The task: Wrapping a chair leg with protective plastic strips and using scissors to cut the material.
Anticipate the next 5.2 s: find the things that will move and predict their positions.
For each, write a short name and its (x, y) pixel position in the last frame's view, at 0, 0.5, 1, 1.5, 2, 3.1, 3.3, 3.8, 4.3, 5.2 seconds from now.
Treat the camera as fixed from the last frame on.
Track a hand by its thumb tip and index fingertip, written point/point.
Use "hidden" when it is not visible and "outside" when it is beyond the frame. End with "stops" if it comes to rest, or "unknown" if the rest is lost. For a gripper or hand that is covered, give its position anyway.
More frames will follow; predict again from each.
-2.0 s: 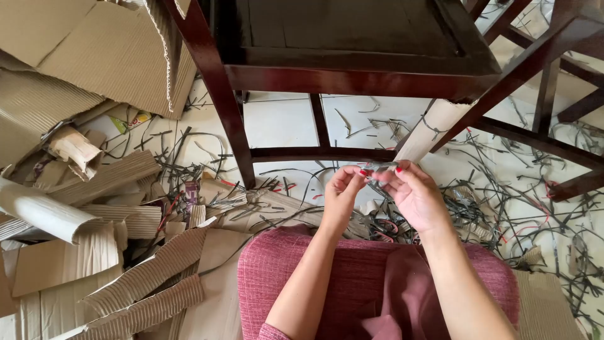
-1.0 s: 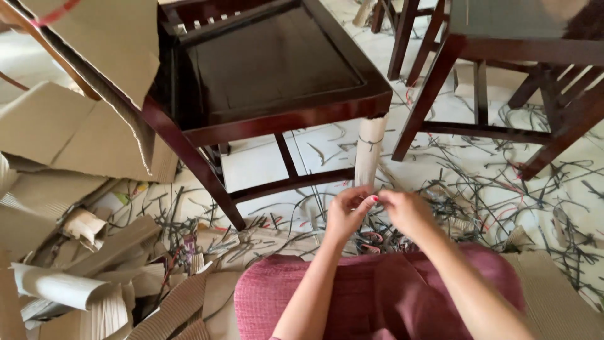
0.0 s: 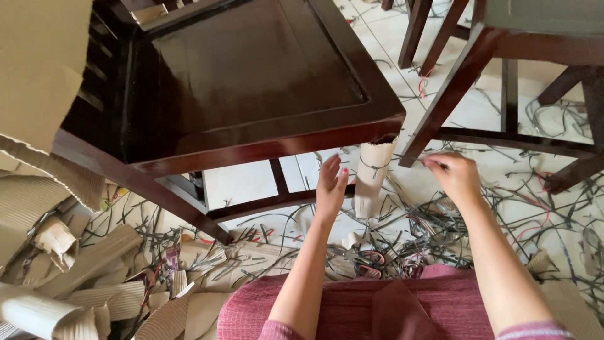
black plastic strip: (415, 161) (369, 164) (368, 192) (371, 186) (368, 188) (389, 221) (396, 228) (392, 227) (386, 226) (377, 221)
left hand: (346, 168)/(336, 155) (332, 162)/(333, 153) (363, 199)/(364, 194) (371, 191)/(363, 176) (369, 196)/(360, 176) (391, 221)/(393, 223) (388, 234)/(391, 224) (386, 229)/(387, 226) (378, 227)/(383, 230) (360, 214)/(360, 212)
right hand: (423, 161)/(425, 159) (397, 165)/(394, 163) (376, 195)/(376, 194) (378, 194)/(374, 195) (373, 197)/(370, 195) (396, 228)/(387, 228) (393, 242)/(388, 244) (396, 232)/(396, 228) (391, 227)/(387, 226) (386, 222)/(386, 225)

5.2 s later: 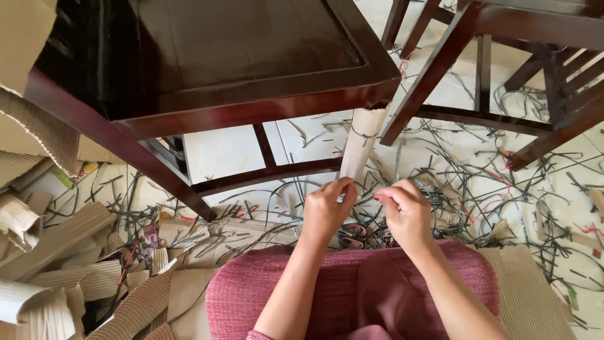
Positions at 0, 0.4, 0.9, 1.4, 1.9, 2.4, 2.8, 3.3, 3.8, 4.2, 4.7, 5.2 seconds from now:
black plastic strip: (367, 192) (368, 185) (374, 187) (371, 187) (370, 186) (367, 185) (362, 176) (383, 187) (384, 189) (376, 195) (434, 162) (389, 138)
left hand: (351, 185)/(351, 183) (372, 194)/(370, 180) (377, 188)/(375, 193) (370, 195)/(370, 182) (369, 191)/(368, 186) (366, 189)/(365, 186) (323, 168)/(323, 168) (361, 198)/(363, 206) (353, 200)/(354, 206) (360, 195)/(358, 198) (308, 163)/(309, 156) (337, 136)/(335, 119)
right hand: (375, 192)/(376, 196) (371, 232)/(368, 233) (376, 193)/(380, 183) (376, 187)/(376, 186) (373, 188)/(372, 187) (371, 185)/(368, 185) (394, 182)/(390, 178) (434, 152)/(426, 164) (414, 162)/(423, 177) (389, 202)/(385, 203) (437, 142)/(437, 139) (383, 133)/(382, 128)

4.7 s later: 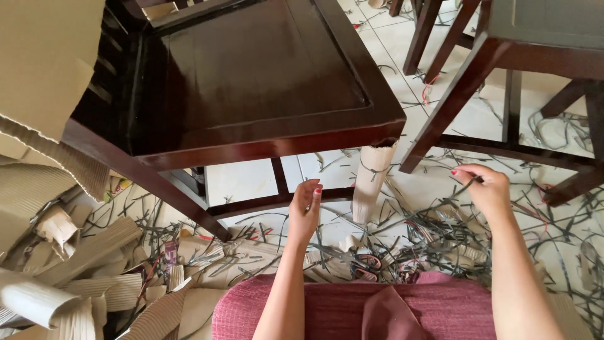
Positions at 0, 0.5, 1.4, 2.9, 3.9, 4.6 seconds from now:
black plastic strip: (453, 193) (404, 166) (404, 161) (375, 189) (364, 193) (365, 199)
left hand: (317, 190)/(319, 183) (348, 164)/(347, 147) (341, 173)/(324, 146) (375, 204)/(370, 187) (358, 204)/(347, 179) (363, 205)/(357, 193)
right hand: (456, 172)/(456, 169) (398, 160)/(396, 156) (396, 162)/(393, 159) (382, 202)/(367, 195) (372, 201)/(368, 204) (366, 211)/(367, 211)

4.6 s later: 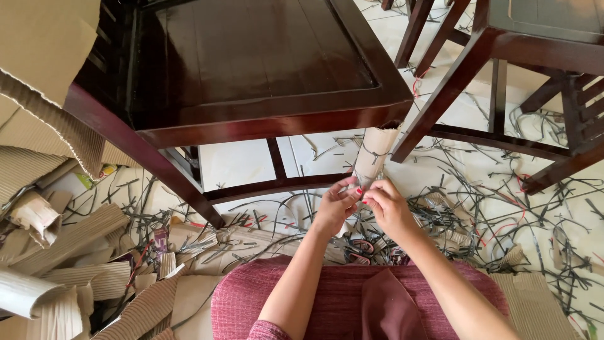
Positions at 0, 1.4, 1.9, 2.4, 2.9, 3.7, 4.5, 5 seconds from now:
black plastic strip: (363, 186) (371, 181) (375, 180) (371, 176) (369, 180) (370, 178) (364, 178) (364, 176)
left hand: (361, 192)/(355, 181) (364, 190)/(367, 191) (368, 193)/(376, 181) (369, 183)/(370, 179) (364, 176)/(365, 175) (364, 175)/(365, 177) (359, 181)/(356, 173) (359, 180)/(351, 170)
right hand: (365, 198)/(365, 197) (383, 198)/(380, 200) (380, 201)/(377, 201) (372, 186)/(372, 178) (370, 183)/(374, 182) (371, 180)/(368, 184) (367, 184)/(365, 182) (368, 186)/(366, 181)

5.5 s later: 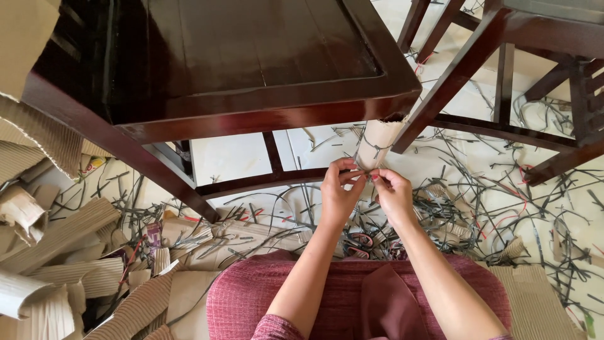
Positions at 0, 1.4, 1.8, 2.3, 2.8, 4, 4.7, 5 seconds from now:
black plastic strip: (366, 172) (365, 188) (356, 180) (360, 177) (365, 177) (365, 171) stops
black-handled scissors: (350, 245) (350, 245) (342, 240) (384, 237) (415, 215) (400, 214) (356, 239) (353, 242)
left hand: (363, 178)/(352, 164) (366, 191)/(364, 186) (351, 194)/(352, 188) (352, 200)/(356, 192) (364, 197)/(361, 181) (352, 204)/(356, 205) (314, 215)/(322, 207) (317, 218)/(322, 211)
right hand: (375, 179)/(371, 175) (371, 213)/(371, 211) (354, 249)/(357, 242) (402, 253)/(405, 242) (419, 236)/(426, 233) (407, 232)/(421, 238) (362, 226)/(363, 228) (360, 218)/(362, 218)

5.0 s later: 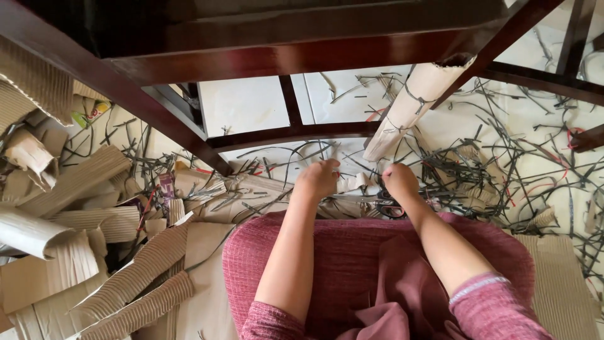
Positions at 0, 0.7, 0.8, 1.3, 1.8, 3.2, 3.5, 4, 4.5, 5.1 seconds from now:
black plastic strip: (321, 146) (353, 155) (368, 169) (341, 166) (334, 176) (359, 162) (378, 171) (429, 160) (403, 172) (403, 172)
left hand: (336, 177)/(341, 170) (359, 168)/(364, 175) (357, 166)/(366, 172) (335, 158)/(337, 156) (333, 170)/(337, 157) (314, 131)/(328, 131) (339, 158)/(346, 160) (372, 179)/(372, 166) (401, 179)/(402, 172) (402, 181)/(398, 173)
right hand: (380, 178)/(382, 179) (378, 184)/(376, 179) (382, 182)/(378, 176) (349, 179)/(346, 174) (338, 182)/(337, 178) (398, 184)/(400, 182) (407, 186)/(411, 182) (428, 186)/(433, 183) (399, 202)/(404, 198) (404, 174)/(406, 174)

